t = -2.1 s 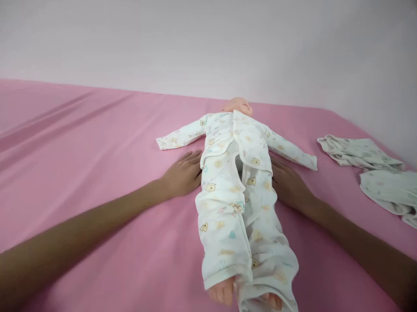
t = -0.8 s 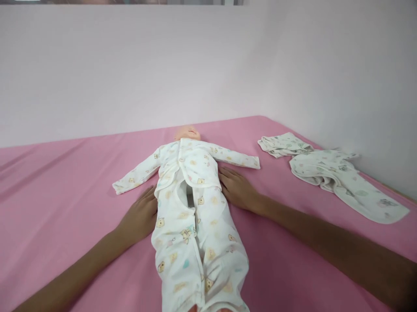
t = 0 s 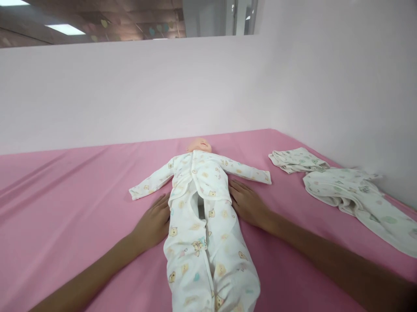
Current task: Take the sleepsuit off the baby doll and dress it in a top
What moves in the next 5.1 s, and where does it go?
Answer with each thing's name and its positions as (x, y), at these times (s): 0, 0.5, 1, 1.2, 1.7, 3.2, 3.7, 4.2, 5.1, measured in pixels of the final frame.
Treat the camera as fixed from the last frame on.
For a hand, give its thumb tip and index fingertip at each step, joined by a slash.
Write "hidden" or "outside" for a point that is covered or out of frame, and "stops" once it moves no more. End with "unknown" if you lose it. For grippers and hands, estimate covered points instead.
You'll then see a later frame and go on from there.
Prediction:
left hand: (182, 217)/(188, 209) (181, 213)/(190, 200) (181, 213)/(191, 204) (181, 212)/(191, 200) (181, 211)/(190, 198) (161, 181)/(161, 191) (189, 163)/(185, 167) (181, 160)/(179, 165) (185, 171)/(187, 174)
right hand: (229, 194)/(222, 187) (229, 194)/(221, 186) (229, 195)/(221, 187) (232, 186)/(230, 192) (190, 157)/(194, 159) (199, 154)/(201, 157) (196, 151)/(197, 150) unknown

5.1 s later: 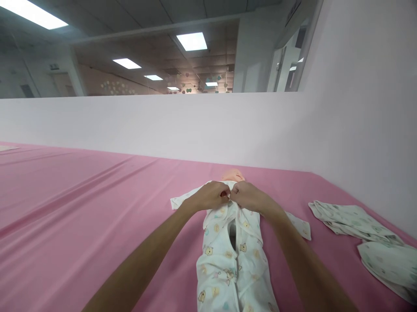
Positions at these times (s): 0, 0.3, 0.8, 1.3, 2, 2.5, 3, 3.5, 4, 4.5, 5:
white bear-print sleepsuit top: (231, 201) (230, 201) (230, 201) (229, 201) (229, 201) (229, 202) (230, 201) (230, 201) (231, 190) (229, 191) (229, 194)
right hand: (235, 199)/(243, 195) (235, 199)/(242, 195) (234, 197)/(237, 197) (231, 195)/(231, 202) (236, 199)/(233, 202) (237, 198)/(243, 198) (236, 200)/(244, 197) (235, 197)/(240, 197) (255, 184)/(260, 186) (237, 184)/(238, 185) (233, 182)/(230, 185)

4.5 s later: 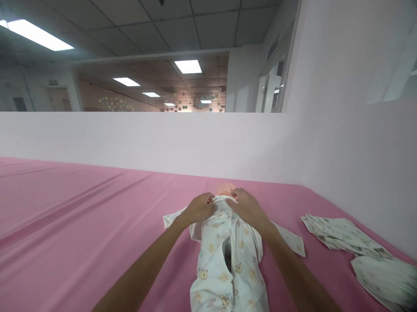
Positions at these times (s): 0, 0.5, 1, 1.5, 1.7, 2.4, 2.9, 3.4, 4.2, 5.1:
left hand: (211, 205)/(214, 201) (214, 208)/(216, 212) (221, 203)/(222, 204) (215, 202)/(222, 203) (217, 202)/(223, 204) (220, 203)/(224, 203) (217, 201)/(224, 204) (218, 202)/(224, 204) (220, 202)/(224, 208) (220, 200)/(227, 202)

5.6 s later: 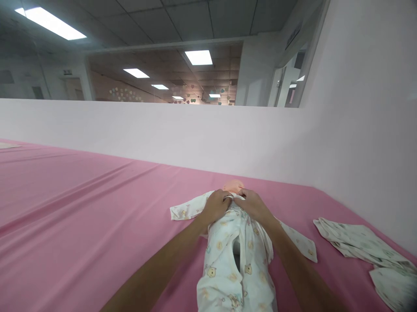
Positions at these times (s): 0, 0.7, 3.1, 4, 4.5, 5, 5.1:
baby doll: (235, 224) (235, 224) (229, 216) (247, 227) (237, 227) stops
white bear-print sleepsuit top: (234, 206) (234, 205) (201, 218) (264, 232) (274, 238) (279, 246) (277, 247)
left hand: (229, 197)/(234, 203) (228, 196)/(231, 202) (194, 201)/(192, 202) (239, 194)/(240, 195) (250, 217)/(255, 215) (268, 232)/(272, 230) (273, 236)/(275, 232)

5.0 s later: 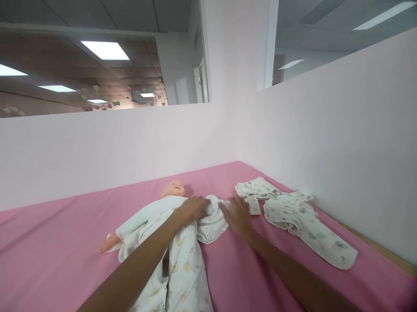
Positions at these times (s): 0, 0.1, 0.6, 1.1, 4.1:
white bear-print sleepsuit top: (212, 218) (212, 220) (217, 222) (215, 220) (149, 231)
left hand: (203, 212)/(206, 208) (207, 213)/(209, 209) (206, 209)/(207, 202) (206, 205)/(206, 196) (144, 240)/(149, 237)
right hand: (223, 202)/(227, 203) (218, 207)/(221, 208) (237, 201)/(235, 207) (228, 204)/(229, 210) (180, 214)/(177, 219)

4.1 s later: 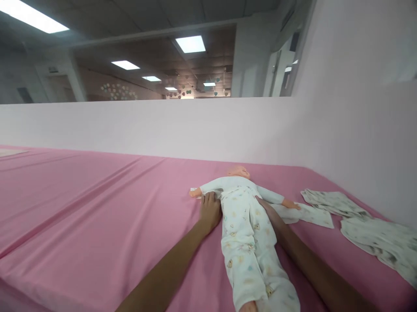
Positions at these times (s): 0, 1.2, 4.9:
baby doll: (242, 199) (258, 203) hidden
white bear-print sleepsuit top: (220, 198) (165, 201) (168, 205)
white bear-print sleepsuit trousers: (253, 251) (253, 251) (257, 262)
left hand: (217, 203)/(219, 203) (167, 181)/(167, 178) unknown
right hand: (253, 196)/(246, 199) (273, 199)/(265, 195) (289, 242)/(296, 252)

